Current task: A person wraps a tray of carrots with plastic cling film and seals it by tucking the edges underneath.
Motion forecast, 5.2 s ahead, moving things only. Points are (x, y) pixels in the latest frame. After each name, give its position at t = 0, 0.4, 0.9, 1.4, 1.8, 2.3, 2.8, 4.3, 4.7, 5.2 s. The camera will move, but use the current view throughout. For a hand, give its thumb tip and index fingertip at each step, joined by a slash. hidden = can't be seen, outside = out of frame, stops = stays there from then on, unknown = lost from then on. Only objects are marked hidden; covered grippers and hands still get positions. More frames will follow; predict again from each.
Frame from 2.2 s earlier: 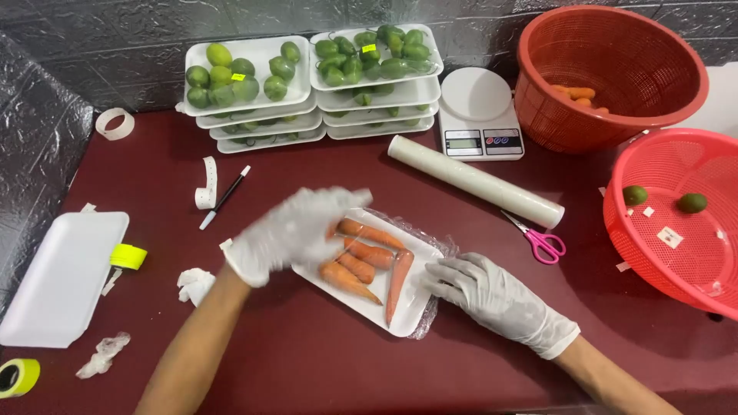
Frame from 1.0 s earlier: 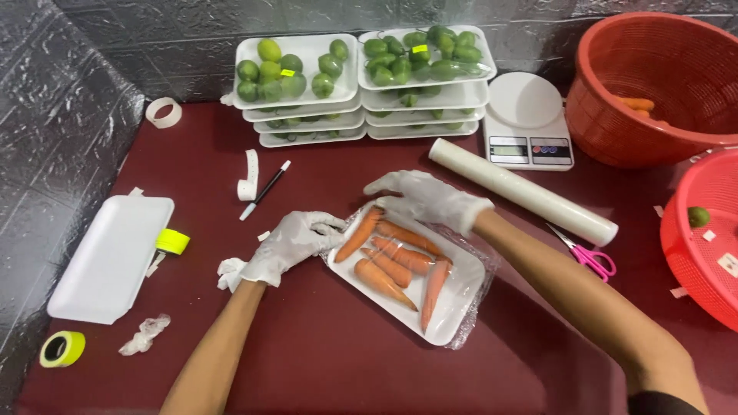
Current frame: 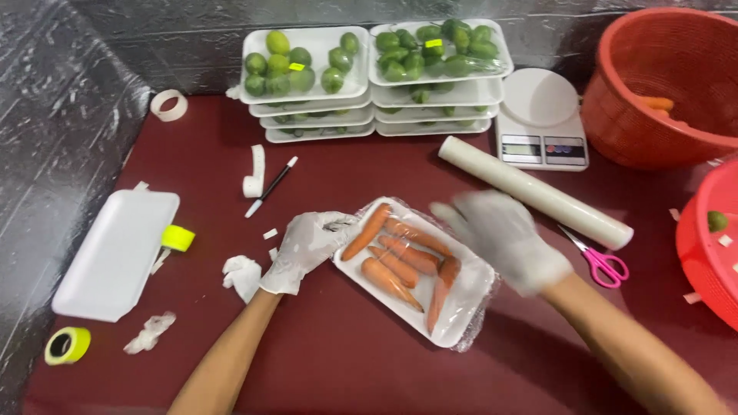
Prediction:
left hand: (363, 231)/(358, 222) (357, 235)/(355, 235) (355, 243)/(347, 220) (353, 228)/(344, 211) (347, 225)/(341, 217) (350, 229)/(346, 221) (338, 221)/(332, 211) (347, 219)/(339, 206) (345, 229)/(320, 198) (355, 257)/(344, 251)
right hand: (425, 211)/(456, 230) (498, 294)/(483, 308) (491, 266)/(498, 273) (475, 251)/(485, 252) (470, 235)/(479, 235) (462, 232)/(467, 225) (475, 219)/(477, 225) (484, 214)/(481, 223) (472, 247)/(481, 236) (477, 267)/(488, 261)

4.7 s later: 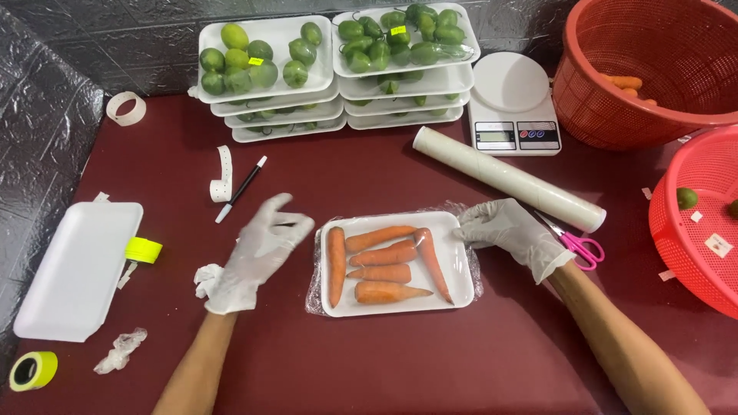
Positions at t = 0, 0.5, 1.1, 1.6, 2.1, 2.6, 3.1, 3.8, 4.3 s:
white tray of carrots in cling film: (395, 263) (397, 263) (401, 249) (397, 240) (393, 251) stops
left hand: (315, 228)/(289, 197) (329, 256)/(319, 250) (329, 234)/(324, 236) (324, 226)/(321, 225) (327, 229)/(313, 223) (320, 242)/(294, 232) (327, 267)/(320, 259) (319, 263)/(315, 263) (339, 296)/(314, 273)
right hand: (447, 238)/(457, 227) (452, 258)/(465, 251) (464, 234)/(471, 235) (464, 228)/(468, 229) (457, 241)/(466, 242) (451, 253)/(464, 254) (457, 255)/(470, 258) (457, 250)/(468, 256) (466, 280)/(471, 270)

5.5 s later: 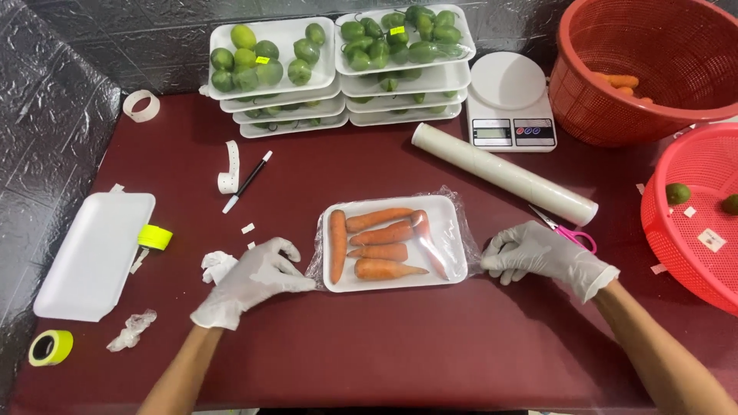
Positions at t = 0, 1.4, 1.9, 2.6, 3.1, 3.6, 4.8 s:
white tray of carrots in cling film: (392, 243) (398, 270) (390, 271) (390, 268) (388, 265) (375, 246) (325, 192)
left hand: (313, 293)/(296, 264) (354, 279)/(362, 288) (345, 218)/(341, 225) (343, 224)/(342, 225) (345, 205)/(359, 211) (315, 204)/(335, 219) (302, 198)/(302, 196)
right hand: (480, 270)/(487, 262) (457, 262)/(464, 266) (426, 207)/(424, 214) (425, 204)/(427, 207) (418, 215)/(419, 202) (401, 234)/(393, 247) (321, 258)/(325, 256)

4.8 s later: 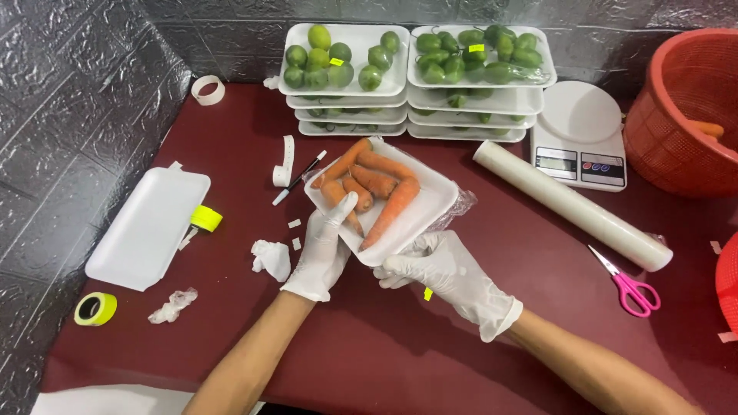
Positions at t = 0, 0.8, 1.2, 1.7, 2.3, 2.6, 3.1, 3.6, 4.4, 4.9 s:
white tray of carrots in cling film: (381, 201) (386, 207) (388, 210) (403, 216) (409, 219) (403, 216) (382, 202) (396, 212) (411, 221) (413, 225)
left hand: (353, 203)/(351, 200) (361, 198)/(363, 205) (365, 197)/(365, 206) (377, 200)/(379, 214) (383, 209)/(380, 229) (377, 201)/(382, 213) (357, 192)/(366, 197) (366, 204)/(372, 211) (382, 212)/(383, 221) (381, 219)/(391, 222)
right hand: (374, 269)/(376, 267) (369, 266)/(370, 264) (378, 265)/(400, 262) (364, 268)/(387, 250) (365, 269)/(382, 255) (377, 276)/(385, 266) (384, 251)/(396, 241) (387, 247)/(400, 245) (407, 258)/(409, 269) (391, 265)/(393, 248)

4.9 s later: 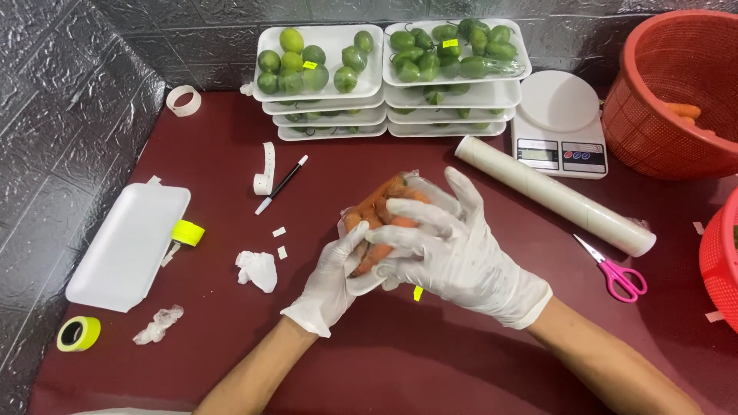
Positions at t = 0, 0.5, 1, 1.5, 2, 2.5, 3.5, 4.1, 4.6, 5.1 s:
white tray of carrots in cling film: (398, 227) (393, 222) (367, 208) (375, 214) (388, 222) (393, 225) (360, 202) (380, 227) (390, 232) (376, 226)
left hand: (366, 222)/(377, 224) (359, 217)/(379, 208) (341, 201)/(349, 208) (350, 208)/(359, 216) (365, 204)/(364, 225) (362, 218)/(383, 213) (332, 200)/(340, 204) (356, 208)/(369, 220) (358, 223)/(392, 215) (332, 254)/(358, 218)
right hand: (376, 271)/(378, 252) (380, 292)/(390, 233) (398, 228)/(414, 224) (396, 221)/(408, 228) (403, 241)/(437, 231) (402, 256)/(385, 251) (406, 207)/(419, 197) (398, 232)/(422, 208) (413, 251)/(426, 244) (397, 270)/(416, 221)

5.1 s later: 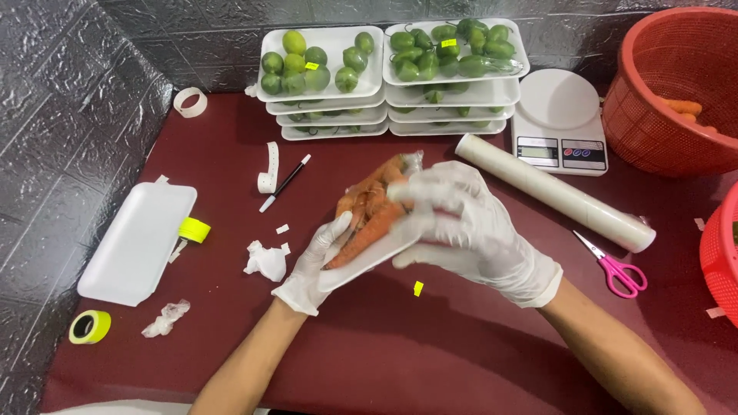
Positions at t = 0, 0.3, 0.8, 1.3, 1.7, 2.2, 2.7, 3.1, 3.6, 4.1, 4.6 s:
white tray of carrots in cling film: (376, 219) (353, 196) (352, 200) (359, 216) (371, 214) (376, 222) (350, 221) (337, 197) (345, 208) (339, 219) (337, 225)
left hand: (334, 248)/(359, 212) (325, 196)/(330, 192) (320, 197)/(329, 205) (329, 225)/(335, 231) (342, 228)/(347, 234) (346, 232)/(350, 238) (342, 234)/(344, 239) (319, 216)/(312, 184) (327, 219)/(328, 191) (332, 220)/(341, 195) (344, 220)/(358, 197)
right hand: (395, 261)/(412, 211) (391, 225)/(413, 193) (407, 204)/(409, 210) (399, 230)/(415, 217) (401, 228)/(388, 222) (396, 261)/(413, 245) (398, 250)/(412, 208) (382, 228)/(379, 221) (380, 229)/(381, 236) (366, 249)/(373, 251) (374, 261)/(395, 262)

